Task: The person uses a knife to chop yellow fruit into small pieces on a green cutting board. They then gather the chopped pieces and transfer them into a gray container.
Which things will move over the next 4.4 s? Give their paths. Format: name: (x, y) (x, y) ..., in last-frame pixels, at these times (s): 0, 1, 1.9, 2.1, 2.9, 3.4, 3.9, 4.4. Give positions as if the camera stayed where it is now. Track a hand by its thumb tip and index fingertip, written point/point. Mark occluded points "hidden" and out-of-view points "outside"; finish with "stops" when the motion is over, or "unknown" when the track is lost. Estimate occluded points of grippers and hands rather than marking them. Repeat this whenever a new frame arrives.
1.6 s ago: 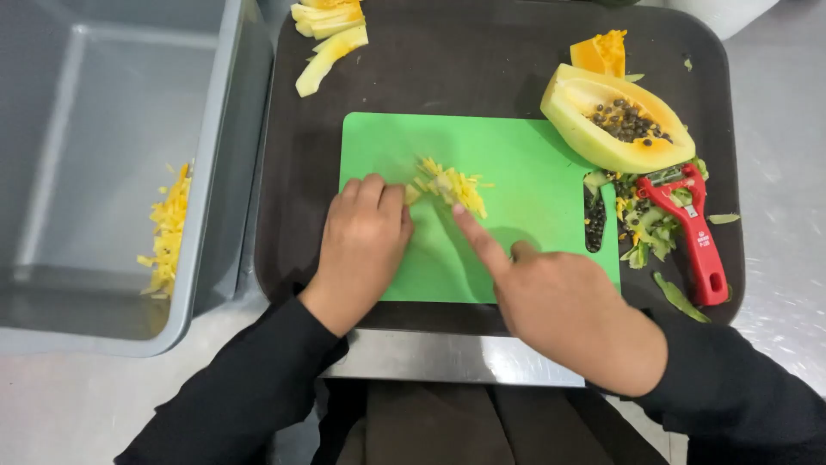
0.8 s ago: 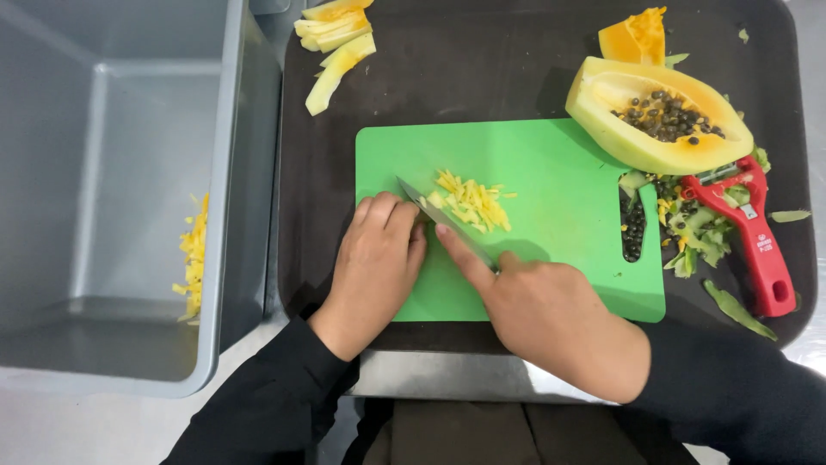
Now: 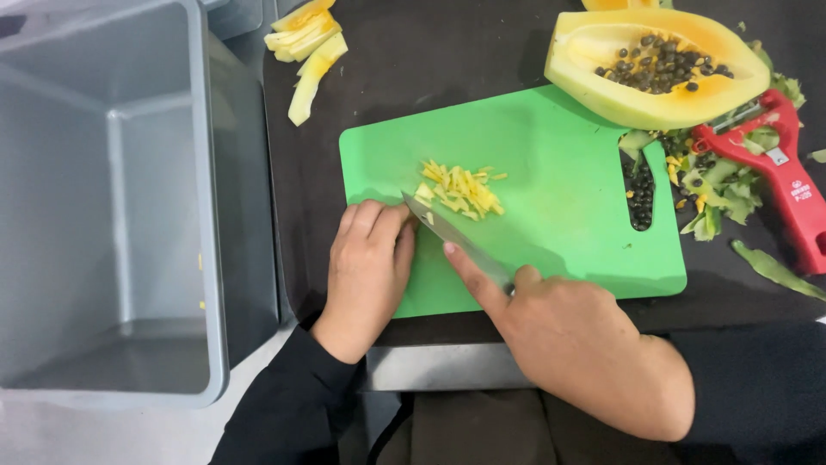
kitchen knife: (460, 242) (474, 231) (464, 217) (455, 245) (467, 242) (457, 245) (472, 249) (450, 241)
pale yellow papaya strip: (413, 211) (410, 218) (409, 217) (403, 228) (401, 225) (399, 234) (403, 224) (396, 230)
right hand: (526, 307)/(450, 253) (539, 297)/(459, 236) (545, 290)/(461, 228) (524, 307)/(448, 253) (537, 311)/(460, 249) (528, 309)/(448, 256) (534, 318)/(460, 255) (504, 297)/(435, 248)

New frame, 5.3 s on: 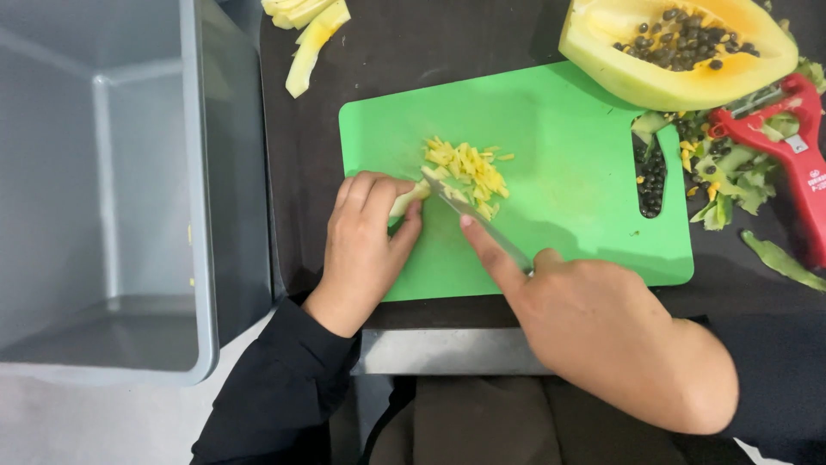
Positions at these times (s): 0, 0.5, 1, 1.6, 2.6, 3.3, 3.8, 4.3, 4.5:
kitchen knife: (480, 223) (476, 222) (481, 216) (467, 208) (481, 227) (462, 221) (470, 234) (476, 231) (465, 236)
pale yellow papaya strip: (405, 200) (410, 207) (424, 196) (423, 192) (421, 195) (405, 205) (405, 203) (416, 197) (402, 207)
right hand: (553, 295)/(471, 224) (549, 294)/(466, 230) (570, 283)/(473, 222) (558, 293)/(472, 222) (544, 300)/(470, 234) (514, 284)/(446, 229) (541, 308)/(459, 241) (537, 303)/(462, 233) (531, 305)/(454, 243)

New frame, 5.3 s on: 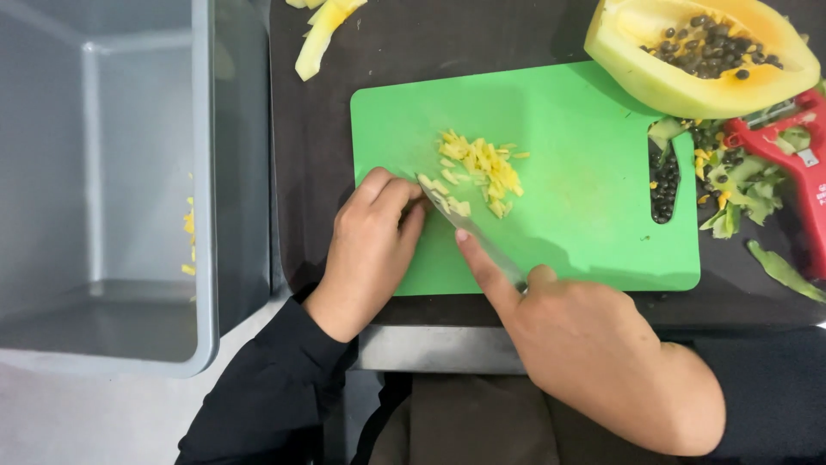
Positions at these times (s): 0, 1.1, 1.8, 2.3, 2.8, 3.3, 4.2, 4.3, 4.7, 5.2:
kitchen knife: (474, 234) (509, 227) (502, 242) (504, 240) (501, 238) (495, 237) (525, 260) (522, 257) (530, 250) (544, 244)
pale yellow papaya strip: (414, 203) (437, 182) (437, 182) (437, 182) (437, 182) (437, 182) (427, 185) (413, 184) stops
left hand: (419, 202)/(418, 203) (428, 204)/(421, 165) (478, 287)/(484, 182) (482, 291)/(463, 196) (473, 280)/(453, 187) (469, 270)/(460, 163) (430, 202)/(434, 166) (445, 195)/(444, 177) (440, 188)/(450, 188) (444, 198)/(443, 197)
right hand: (537, 307)/(461, 242) (570, 300)/(489, 247) (554, 299)/(510, 269) (552, 292)/(519, 272) (554, 293)/(518, 271) (548, 294)/(522, 279) (596, 331)/(568, 318) (594, 330)/(568, 318) (606, 326)/(574, 306) (618, 313)/(590, 299)

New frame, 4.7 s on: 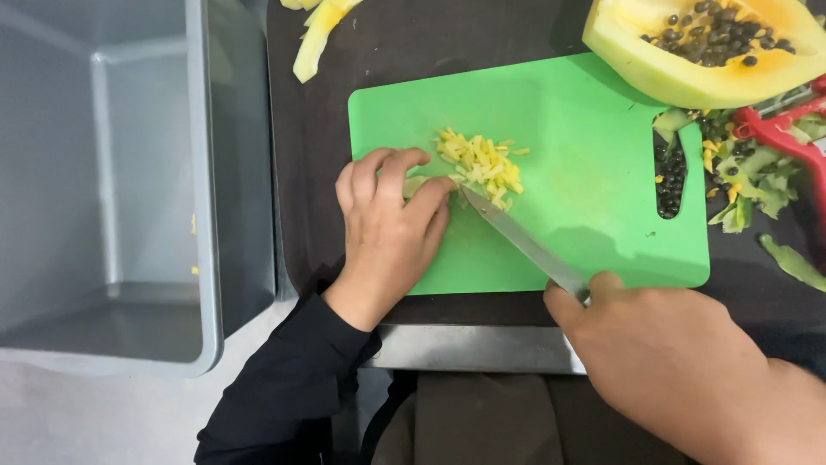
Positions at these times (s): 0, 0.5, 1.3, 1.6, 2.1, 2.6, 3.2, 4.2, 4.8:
kitchen knife: (532, 249) (545, 243) (529, 248) (537, 243) (528, 251) (519, 243) (500, 233) (507, 233) (505, 197)
left hand: (437, 190)/(447, 189) (441, 200)/(440, 199) (454, 203)/(453, 202) (456, 199)/(457, 206) (454, 197)/(450, 207) (454, 197)/(448, 207) (450, 199)/(445, 213) (454, 201)/(444, 197) (419, 196)/(423, 188)
right hand: (609, 326)/(577, 305) (622, 313)/(593, 299) (615, 322)/(587, 311) (624, 325)/(578, 292) (602, 328)/(572, 311) (586, 332)/(508, 248) (601, 332)/(510, 247) (631, 330)/(519, 242) (606, 291)/(514, 217)

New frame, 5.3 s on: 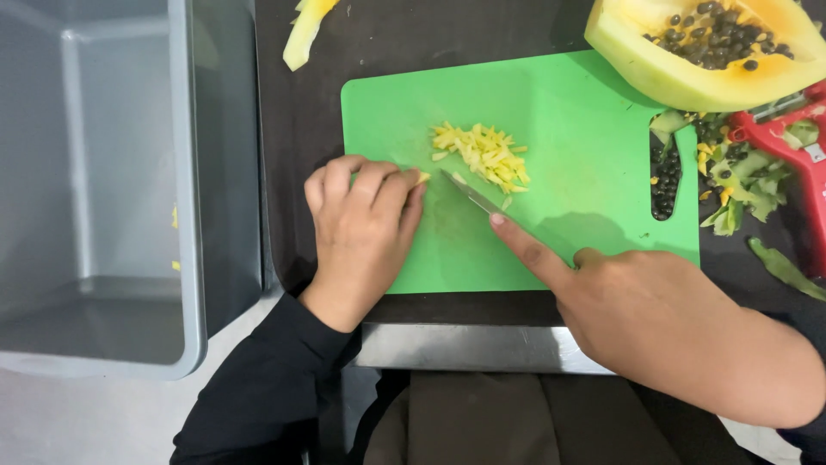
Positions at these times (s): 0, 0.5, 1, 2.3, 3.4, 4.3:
kitchen knife: (488, 207) (501, 195) (485, 201) (485, 190) (481, 186) (473, 205)
left hand: (420, 182)/(415, 178) (416, 175)/(420, 156) (431, 196)/(429, 178) (431, 192)/(427, 189) stops
right hand: (589, 293)/(500, 227) (601, 288)/(511, 216) (570, 291)/(495, 223) (566, 284)/(499, 204) (563, 278)/(495, 200) (560, 297)/(491, 221)

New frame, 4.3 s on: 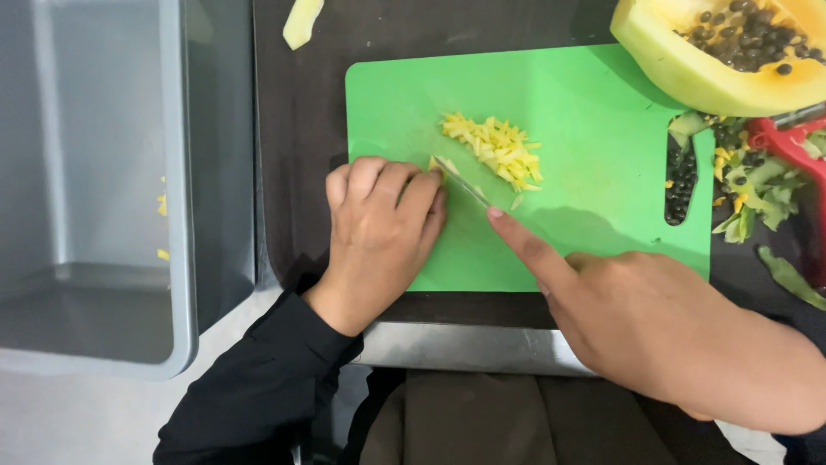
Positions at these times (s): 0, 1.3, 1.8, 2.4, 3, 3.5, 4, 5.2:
kitchen knife: (481, 200) (477, 209) (483, 217) (480, 218) (472, 203) (462, 194) (468, 210) (453, 191)
left hand: (436, 185)/(436, 184) (427, 176)/(428, 194) (423, 179)/(429, 192) (426, 180)/(427, 207) stops
right hand: (567, 298)/(500, 218) (558, 314)/(489, 230) (558, 301)/(475, 232) (559, 309)/(477, 232) (543, 286)/(464, 212) (532, 277)/(457, 208) (552, 303)/(470, 224) (524, 265)/(448, 199)

